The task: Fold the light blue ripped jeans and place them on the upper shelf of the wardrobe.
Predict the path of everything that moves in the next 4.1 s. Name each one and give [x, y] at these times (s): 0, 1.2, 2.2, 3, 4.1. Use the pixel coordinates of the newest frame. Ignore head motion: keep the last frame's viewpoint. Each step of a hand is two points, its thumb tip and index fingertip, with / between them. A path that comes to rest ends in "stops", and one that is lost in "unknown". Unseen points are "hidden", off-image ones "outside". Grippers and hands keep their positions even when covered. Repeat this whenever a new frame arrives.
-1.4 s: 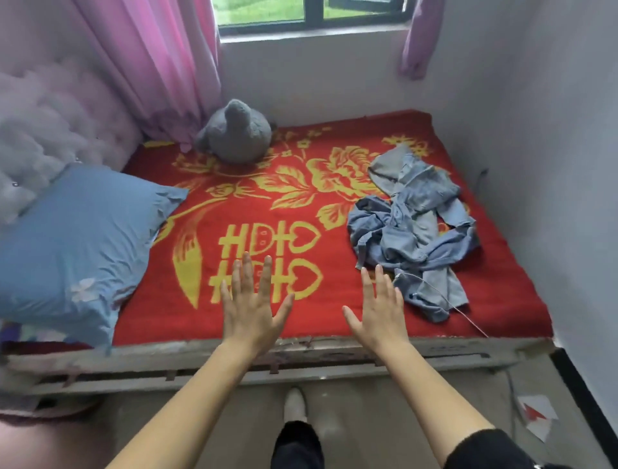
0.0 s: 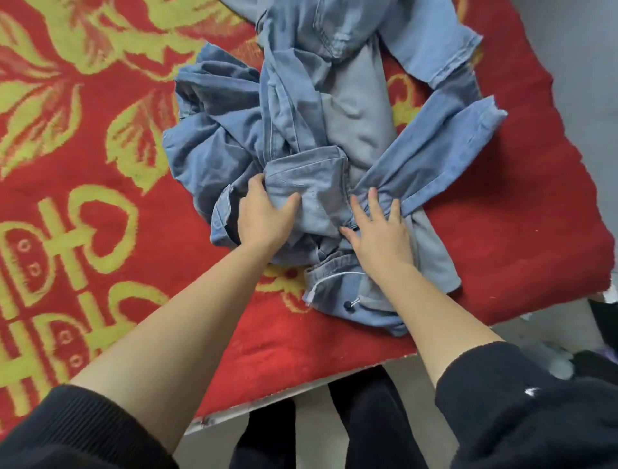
light blue ripped jeans: [311, 106] [105, 333] [222, 248] outside hidden
left hand: [297, 193]/[270, 180] [20, 432]/[17, 425] [186, 316]/[189, 304] outside unknown
right hand: [344, 230]/[356, 199] [111, 423]/[103, 420] [286, 326]/[269, 307] [122, 391]/[136, 394] unknown

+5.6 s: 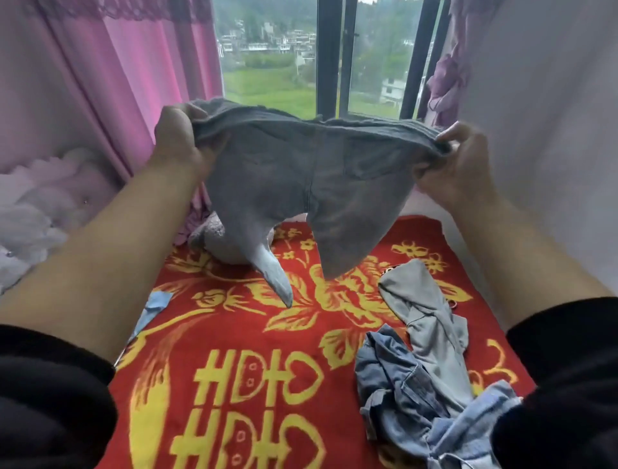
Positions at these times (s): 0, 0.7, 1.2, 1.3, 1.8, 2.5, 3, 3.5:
light blue ripped jeans: [311, 184] [317, 427] [315, 455] [316, 461] outside [319, 452] [291, 441] [271, 434]
left hand: [206, 124]/[210, 108] outside outside outside outside outside outside outside
right hand: [431, 143]/[426, 132] outside outside outside outside [383, 468]/[379, 458] [307, 456]/[302, 447] outside/[237, 457]

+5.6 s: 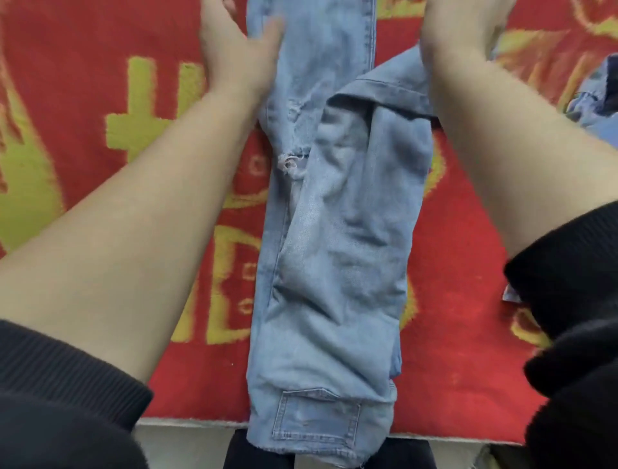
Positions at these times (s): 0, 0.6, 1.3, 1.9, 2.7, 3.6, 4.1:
light blue ripped jeans: [343, 208] [346, 174] [324, 175] [325, 216] [311, 217] [321, 388] outside
left hand: [281, 24]/[251, 9] [279, 80]/[262, 45] [275, 74]/[263, 51] [266, 245]/[260, 263] [226, 326]/[247, 357] outside outside

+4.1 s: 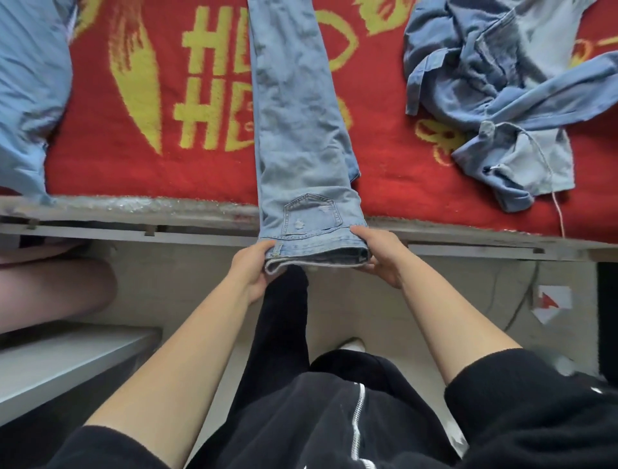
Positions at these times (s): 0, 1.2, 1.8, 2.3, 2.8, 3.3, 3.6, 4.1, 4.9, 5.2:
light blue ripped jeans: [301, 121] [292, 119] [286, 159] [289, 145] [278, 115] [269, 78] [277, 86] [283, 95] [280, 114] [269, 144]
left hand: [280, 245]/[284, 245] [264, 205]/[264, 196] [252, 187]/[248, 182] [278, 210]/[274, 168] [262, 136]/[255, 131] [256, 85]/[248, 60] [264, 90]/[257, 63] [263, 84]/[256, 61] [253, 125]/[257, 108] [239, 162]/[241, 142]
right hand: [347, 230]/[345, 236] [332, 201]/[327, 183] [328, 168]/[329, 170] [314, 208]/[311, 162] [296, 118]/[304, 118] [279, 59]/[282, 36] [284, 81]/[282, 60] [290, 77]/[288, 57] [307, 112]/[298, 96] [302, 145]/[296, 134]

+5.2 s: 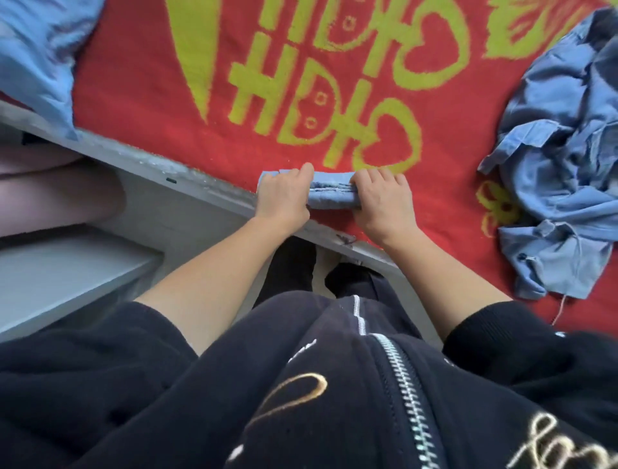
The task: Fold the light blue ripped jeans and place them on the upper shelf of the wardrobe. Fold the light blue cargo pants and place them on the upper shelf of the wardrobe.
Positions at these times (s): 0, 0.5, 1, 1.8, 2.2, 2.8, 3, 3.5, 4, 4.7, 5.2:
light blue ripped jeans: [331, 190] [151, 279] hidden hidden hidden hidden hidden hidden hidden hidden hidden
left hand: [294, 200]/[303, 179] [114, 353]/[92, 325] unknown
right hand: [365, 203]/[363, 189] [221, 266]/[201, 250] unknown

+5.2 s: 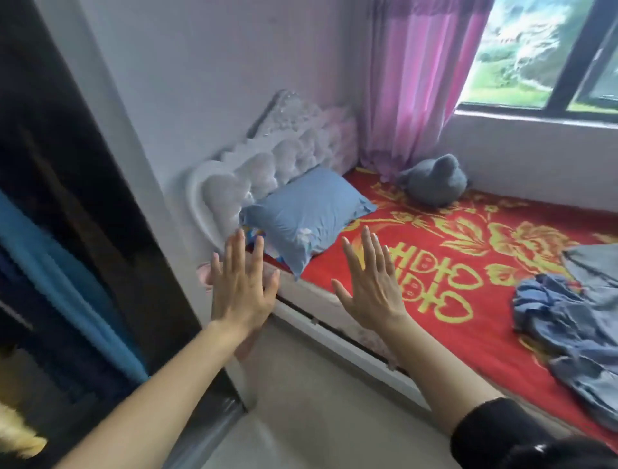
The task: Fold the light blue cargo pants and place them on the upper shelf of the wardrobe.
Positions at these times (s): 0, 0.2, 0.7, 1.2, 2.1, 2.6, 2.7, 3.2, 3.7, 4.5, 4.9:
light blue cargo pants: [560, 314] [560, 314] [560, 314] [560, 314] [570, 320] [585, 332] [583, 337] [597, 351] [603, 287] outside outside
left hand: [275, 272]/[257, 239] [421, 268]/[402, 235] [552, 305]/[549, 271] [583, 280]/[575, 259] [546, 300]/[541, 315] [562, 323]/[565, 317] [563, 329]/[570, 326] [560, 339]/[567, 341] [548, 273]/[552, 271] outside outside
right hand: [335, 279]/[349, 238] [470, 293]/[493, 253] outside outside [588, 324]/[591, 314] [605, 319]/[597, 343] [602, 323]/[609, 341] [570, 322]/[568, 323] outside outside outside

